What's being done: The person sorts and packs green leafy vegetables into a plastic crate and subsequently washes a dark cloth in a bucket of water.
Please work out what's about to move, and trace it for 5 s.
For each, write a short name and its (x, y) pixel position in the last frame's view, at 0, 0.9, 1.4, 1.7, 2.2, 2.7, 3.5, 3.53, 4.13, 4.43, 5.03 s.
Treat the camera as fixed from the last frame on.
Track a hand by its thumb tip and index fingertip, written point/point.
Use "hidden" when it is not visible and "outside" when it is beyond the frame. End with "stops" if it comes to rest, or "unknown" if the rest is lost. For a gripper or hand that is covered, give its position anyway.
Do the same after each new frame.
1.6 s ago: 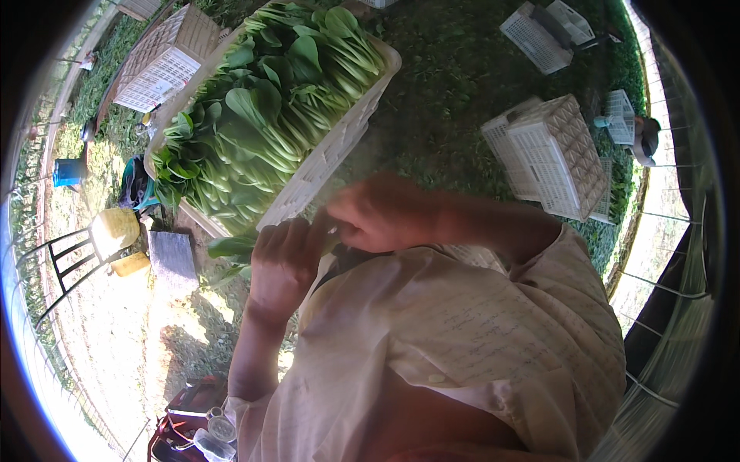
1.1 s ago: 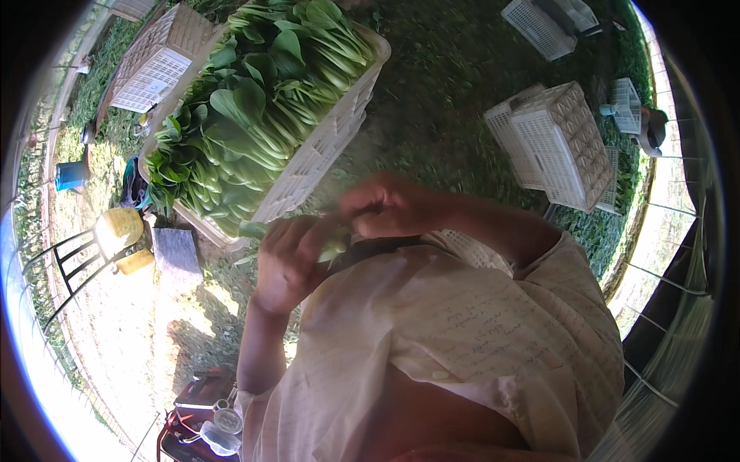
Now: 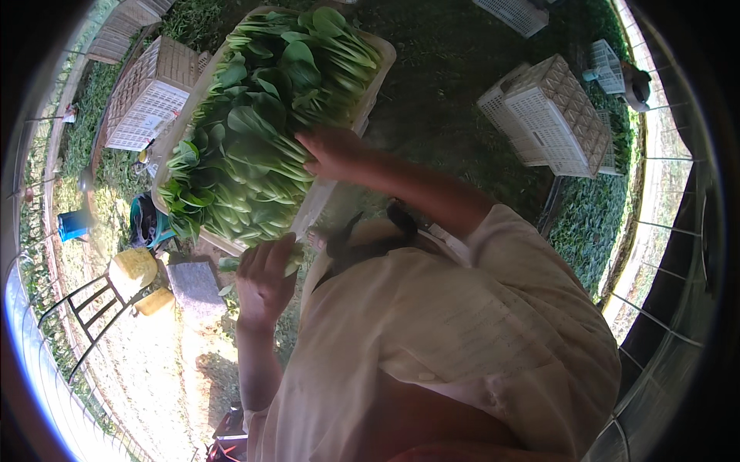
small bok choy plant: (257, 261) (223, 286) (228, 284) (221, 279) (213, 272) (247, 146) (260, 154) (260, 152) hidden hidden hidden
broad-leaved bok choy: (264, 131) (290, 120) (296, 90) (292, 86) hidden hidden hidden hidden hidden hidden hidden
left hand: (286, 259)/(290, 236) (250, 285)/(246, 265) (261, 280)/(254, 259) (254, 281)/(248, 255) (248, 281)/(250, 258) (306, 186)/(315, 166) (320, 183)/(331, 152) (320, 184)/(331, 151) (207, 264)/(207, 259) (198, 270)/(197, 264) (188, 273)/(190, 268)
right hand: (309, 165)/(307, 140) (336, 125)/(334, 108) (332, 118)/(344, 99) (300, 100)/(320, 66) (304, 101)/(316, 71) (354, 126)/(366, 100) (353, 169)/(347, 152) (352, 167)/(346, 151) (262, 185)/(279, 167) (257, 176)/(271, 173) (234, 183)/(263, 162)

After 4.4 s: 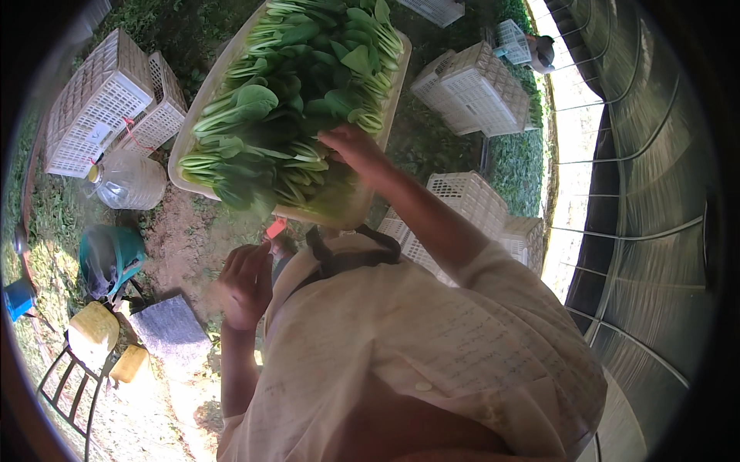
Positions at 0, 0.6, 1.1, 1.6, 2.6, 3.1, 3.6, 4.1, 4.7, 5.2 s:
large bunch of bok choy: hidden hidden (280, 113) (289, 108) (331, 77) (382, 39) (439, 92) (486, 131) (456, 134) (446, 169)
left hand: (264, 255)/(266, 244) (249, 265)/(255, 254) (234, 277)/(237, 268) (252, 264)/(259, 256) (317, 176)/(318, 167) (341, 203)/(361, 187) (250, 193)/(273, 160) (354, 138)/(361, 125) (362, 122)/(391, 100) (434, 141)/(443, 82)
right hand: (318, 137)/(320, 137) (291, 146)/(317, 125) (305, 119)/(319, 106) (335, 90)/(348, 79) (381, 65)/(398, 49) (480, 28)/(475, 15) (515, 94)/(507, 88) (520, 154)/(516, 146) (492, 147)/(485, 140) (445, 121)/(449, 98)

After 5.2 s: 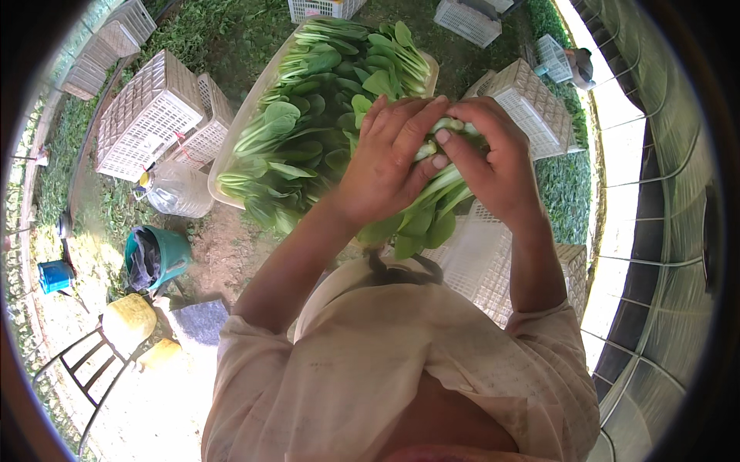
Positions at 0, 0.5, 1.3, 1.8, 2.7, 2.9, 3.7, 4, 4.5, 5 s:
large bunch of bok choy: (422, 185) (321, 241) (370, 193) (409, 196) (412, 133) (410, 141) stops
thin bok choy sprig: hidden hidden hidden hidden hidden hidden hidden (371, 87) (381, 92) (386, 97)
left hand: (441, 161)/(440, 100) (355, 172)/(368, 136) (326, 166)/(340, 151) (387, 234)/(388, 196) (365, 244)/(377, 210) (382, 246)/(378, 214) (380, 202)/(384, 190) (402, 184)/(405, 166) (403, 171)/(404, 148) (396, 168)/(396, 146)
right hand: (444, 140)/(447, 116) (295, 92)/(315, 72) (346, 198)/(356, 128) (387, 227)/(378, 180) (403, 156)/(389, 137) (393, 175)/(388, 159) (401, 167)/(397, 154) (394, 140)/(396, 129) (412, 124)/(403, 132) (423, 139)/(414, 137)

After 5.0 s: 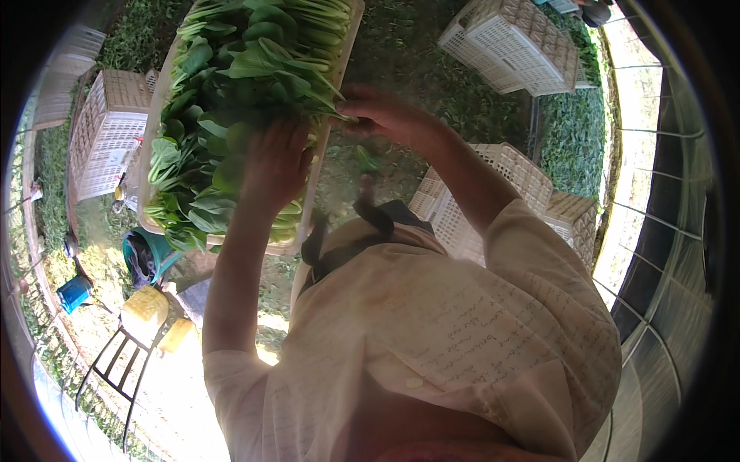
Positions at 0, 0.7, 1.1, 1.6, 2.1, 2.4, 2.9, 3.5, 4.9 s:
small handful of bok choy: hidden hidden hidden hidden (248, 143) (255, 113) (264, 103) (262, 113) (262, 113)
left hand: (310, 152)/(305, 125) (295, 152)/(289, 136) (286, 178)/(282, 160) (302, 155)/(299, 123) (236, 209)/(226, 188) (265, 247)/(262, 228) (267, 250)/(268, 236) (268, 261)/(264, 253) (292, 239)/(286, 229)
right hand: (339, 107)/(334, 104) (323, 108)/(315, 90) (300, 137)/(299, 131) (315, 118)/(309, 112) (298, 162)/(296, 138) (297, 128)/(302, 119) (307, 120)/(310, 108) (271, 240)/(281, 225) (296, 211)/(300, 201)

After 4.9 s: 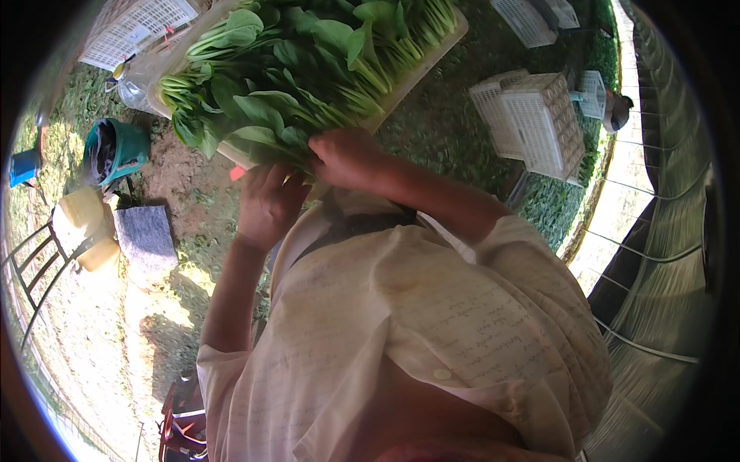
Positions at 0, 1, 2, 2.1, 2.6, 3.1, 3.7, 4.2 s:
left hand: (305, 187)/(305, 175) (335, 136)/(350, 108) (327, 115)/(329, 83) (326, 116)/(328, 83) (365, 97)/(371, 63) (359, 99)/(356, 65) (280, 110)/(272, 73) (213, 123)/(209, 91)
right hand: (315, 165)/(323, 157) (371, 79)/(395, 45) (318, 54)/(346, 29) (320, 52)/(349, 25) outside (367, 16)/outside outside (232, 72)/(232, 59)

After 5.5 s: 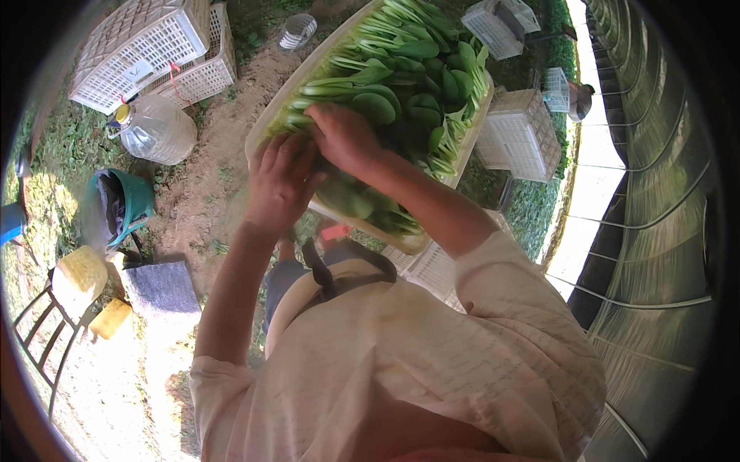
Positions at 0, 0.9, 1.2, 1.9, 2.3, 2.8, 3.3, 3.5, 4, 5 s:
left hand: (318, 172)/(314, 140) (315, 125)/(317, 96) (344, 114)/(345, 85) (341, 124)/(341, 93) (342, 129)/(341, 98) (347, 127)/(346, 96) (340, 125)/(336, 97) (330, 109)/(327, 88) (372, 65)/(371, 35) (350, 60)/(348, 32)
right hand: (315, 127)/(310, 113) (329, 82)/(335, 77) (367, 56)/(370, 47) (351, 48)/(358, 43) (383, 21)/(395, 2) (416, 4)/outside (342, 81)/(346, 47) (336, 87)/(337, 60) (378, 19)/(391, 5) (425, 28)/(425, 15)

